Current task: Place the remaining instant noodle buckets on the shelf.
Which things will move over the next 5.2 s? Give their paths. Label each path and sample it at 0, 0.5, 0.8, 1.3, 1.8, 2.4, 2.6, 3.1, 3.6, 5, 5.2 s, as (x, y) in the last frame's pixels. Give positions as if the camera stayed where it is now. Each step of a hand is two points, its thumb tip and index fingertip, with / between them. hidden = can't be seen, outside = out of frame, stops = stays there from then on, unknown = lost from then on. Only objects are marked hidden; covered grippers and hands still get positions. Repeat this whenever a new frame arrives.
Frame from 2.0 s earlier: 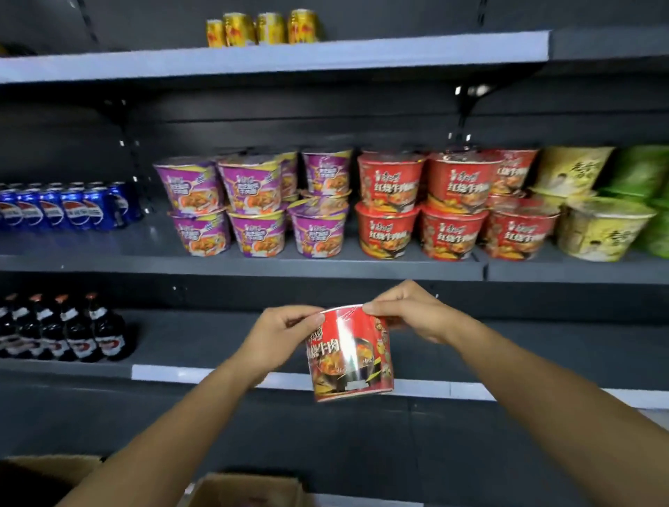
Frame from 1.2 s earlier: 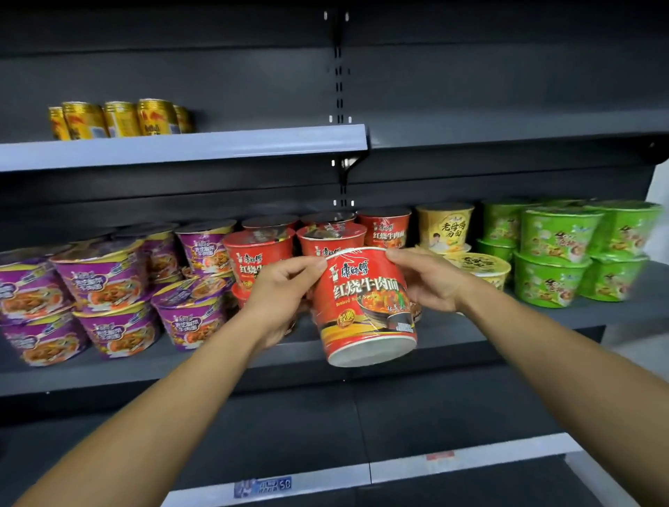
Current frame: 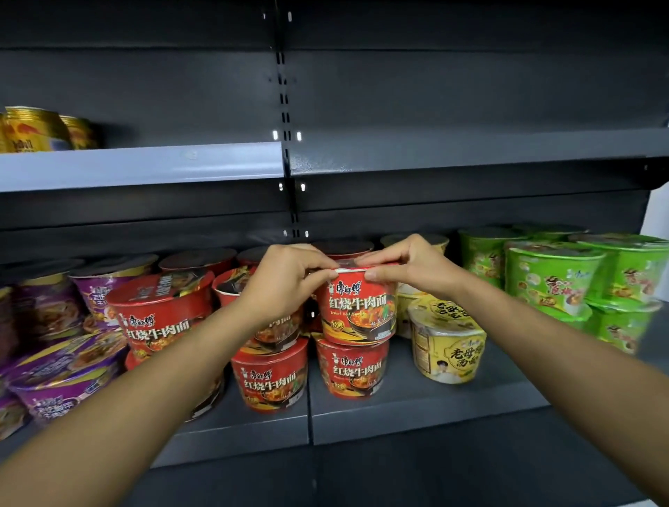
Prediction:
red instant noodle bucket: (356, 305) (360, 304) (361, 303) (360, 304) (361, 303) (360, 303) (360, 304) (366, 304) (352, 323) hidden hidden
left hand: (336, 270)/(340, 265) (331, 285)/(334, 272) (331, 286)/(322, 262) (307, 280)/(322, 264) (305, 281)/(322, 263) (304, 280)/(322, 264) (305, 280)/(323, 264) (323, 282)/(329, 260) (230, 297)/(234, 284) outside outside
right hand: (365, 275)/(356, 262) (359, 285)/(349, 269) (365, 285)/(352, 269) (365, 286)/(352, 269) (368, 285)/(354, 269) (369, 285)/(355, 269) (368, 285)/(354, 270) (362, 276)/(347, 262) (246, 296)/(233, 288) outside outside

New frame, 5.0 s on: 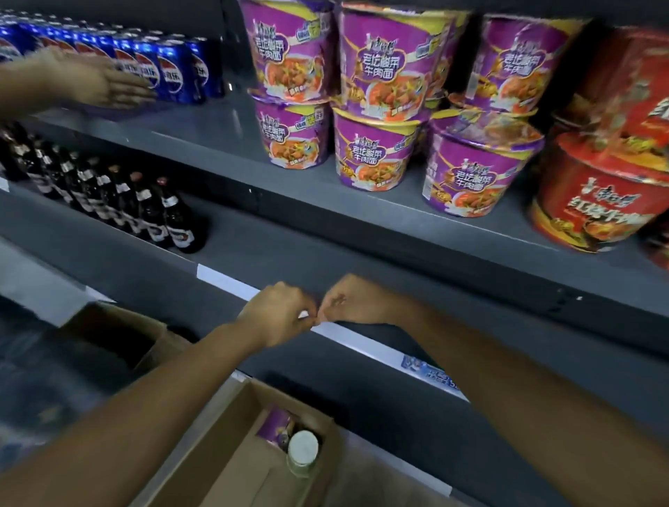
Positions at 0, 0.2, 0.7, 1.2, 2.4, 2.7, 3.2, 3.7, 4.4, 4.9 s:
purple instant noodle bucket: (277, 428) (277, 428) (277, 428) (277, 428) (276, 428) (271, 432) (263, 449) (264, 431) (285, 427) (371, 436)
left hand: (317, 315)/(315, 316) (298, 335)/(292, 339) (270, 392)/(265, 393) (262, 431)/(261, 428) (269, 441)/(264, 418) (267, 435)/(260, 426) (256, 444)/(256, 423) (255, 437)/(262, 421) (261, 464)/(289, 402) (365, 497)/(363, 389)
right hand: (321, 318)/(319, 321) (300, 338)/(300, 339) (266, 397)/(265, 399) (260, 434)/(258, 434) (277, 443)/(283, 419) (274, 435)/(278, 422) (279, 429)/(281, 428) (284, 406)/(285, 409) (329, 388)/(321, 391) (426, 372)/(407, 374)

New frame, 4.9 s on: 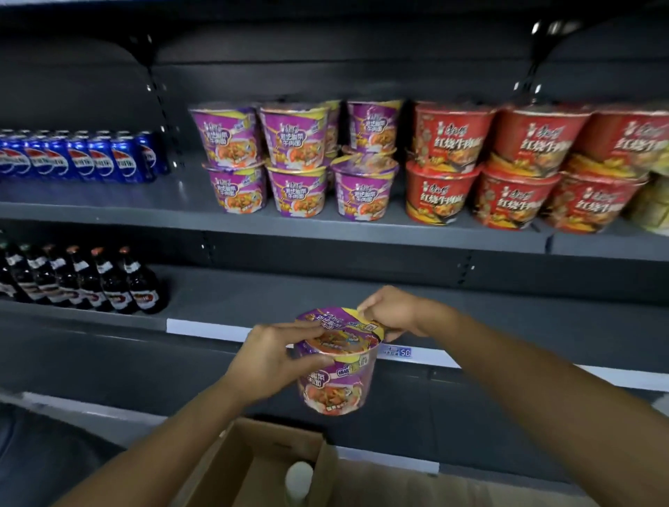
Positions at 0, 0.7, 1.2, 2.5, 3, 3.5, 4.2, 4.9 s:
purple instant noodle bucket: (338, 361) (410, 278) (398, 196) (368, 142) stops
left hand: (334, 362)/(324, 327) (428, 232)/(393, 244) (391, 161)/(385, 146) (357, 116)/(355, 103) (353, 118)/(351, 107) (352, 120)/(351, 108) (332, 120)/(330, 101) (291, 268)/(294, 265)
right hand: (362, 315)/(353, 322) (410, 267)/(396, 247) (413, 167)/(396, 156) (383, 115)/(370, 106) (378, 119)/(370, 107) (377, 118)/(370, 107) (366, 121)/(361, 101) (299, 273)/(292, 269)

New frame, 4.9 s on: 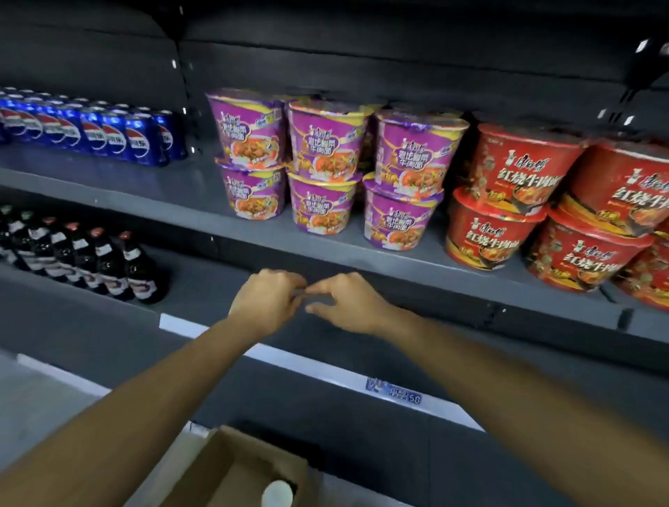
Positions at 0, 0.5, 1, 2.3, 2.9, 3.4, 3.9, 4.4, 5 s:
green instant noodle bucket: (277, 495) (277, 495) (277, 495) outside outside outside (274, 488) (332, 464) (471, 442)
left hand: (299, 295)/(304, 291) (260, 416)/(254, 422) (252, 484)/(256, 476) (259, 497)/(271, 501) (268, 499)/outside (254, 501)/(260, 498) (251, 467)/(258, 467) (307, 425)/(315, 427) (444, 372)/(457, 379)
right hand: (308, 306)/(301, 297) (265, 424)/(268, 429) (261, 480)/(266, 484) unknown

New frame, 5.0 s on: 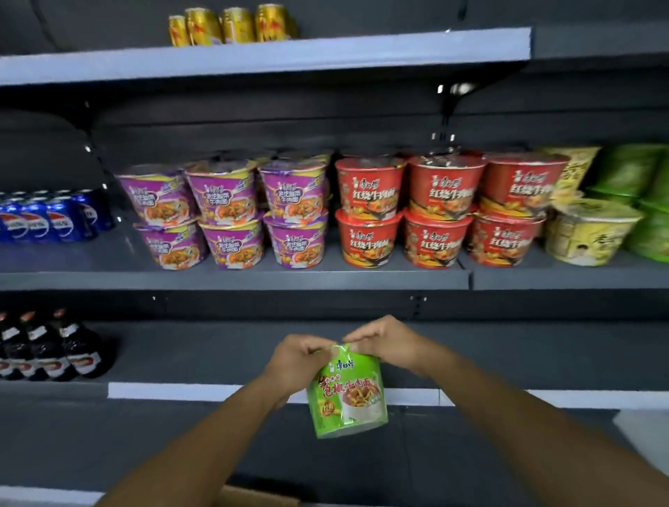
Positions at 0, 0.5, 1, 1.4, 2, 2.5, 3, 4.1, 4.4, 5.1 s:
green instant noodle bucket: (347, 391) (446, 336) (648, 265) outside outside outside outside outside stops
left hand: (336, 351)/(344, 353) (449, 294)/(455, 293) (663, 219)/(662, 212) outside outside outside outside outside outside outside
right hand: (349, 347)/(343, 343) (458, 303)/(449, 296) outside/(657, 217) outside outside outside outside outside outside outside

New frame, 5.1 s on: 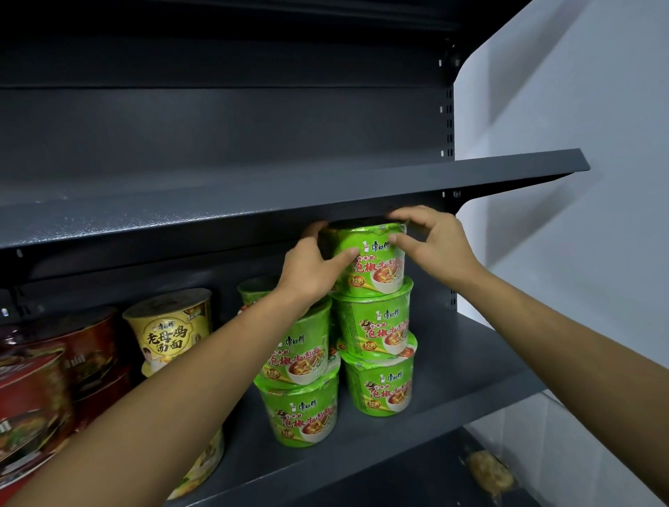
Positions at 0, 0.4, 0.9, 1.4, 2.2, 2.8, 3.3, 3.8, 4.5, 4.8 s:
green instant noodle bucket: (296, 347) (296, 347) (289, 336) (290, 336) (289, 331) (290, 332) stops
red instant noodle bucket: (21, 504) (21, 504) (21, 504) (21, 504) (21, 504) (21, 504) (21, 504) (20, 499) (40, 493) (41, 493)
left hand: (356, 245)/(326, 219) (310, 330)/(259, 282) (326, 414)/(242, 373) (326, 415)/(264, 370) (320, 417)/(272, 388) (320, 417)/(276, 391) (212, 485)/(198, 457) outside outside outside
right hand: (389, 236)/(386, 214) (381, 371)/(421, 311) (372, 391)/(399, 342) (300, 395)/(349, 327) (270, 373)/(326, 312) (273, 373)/(327, 313) (222, 423)/(239, 360) outside/(56, 429) outside/(61, 430) outside/(59, 436)

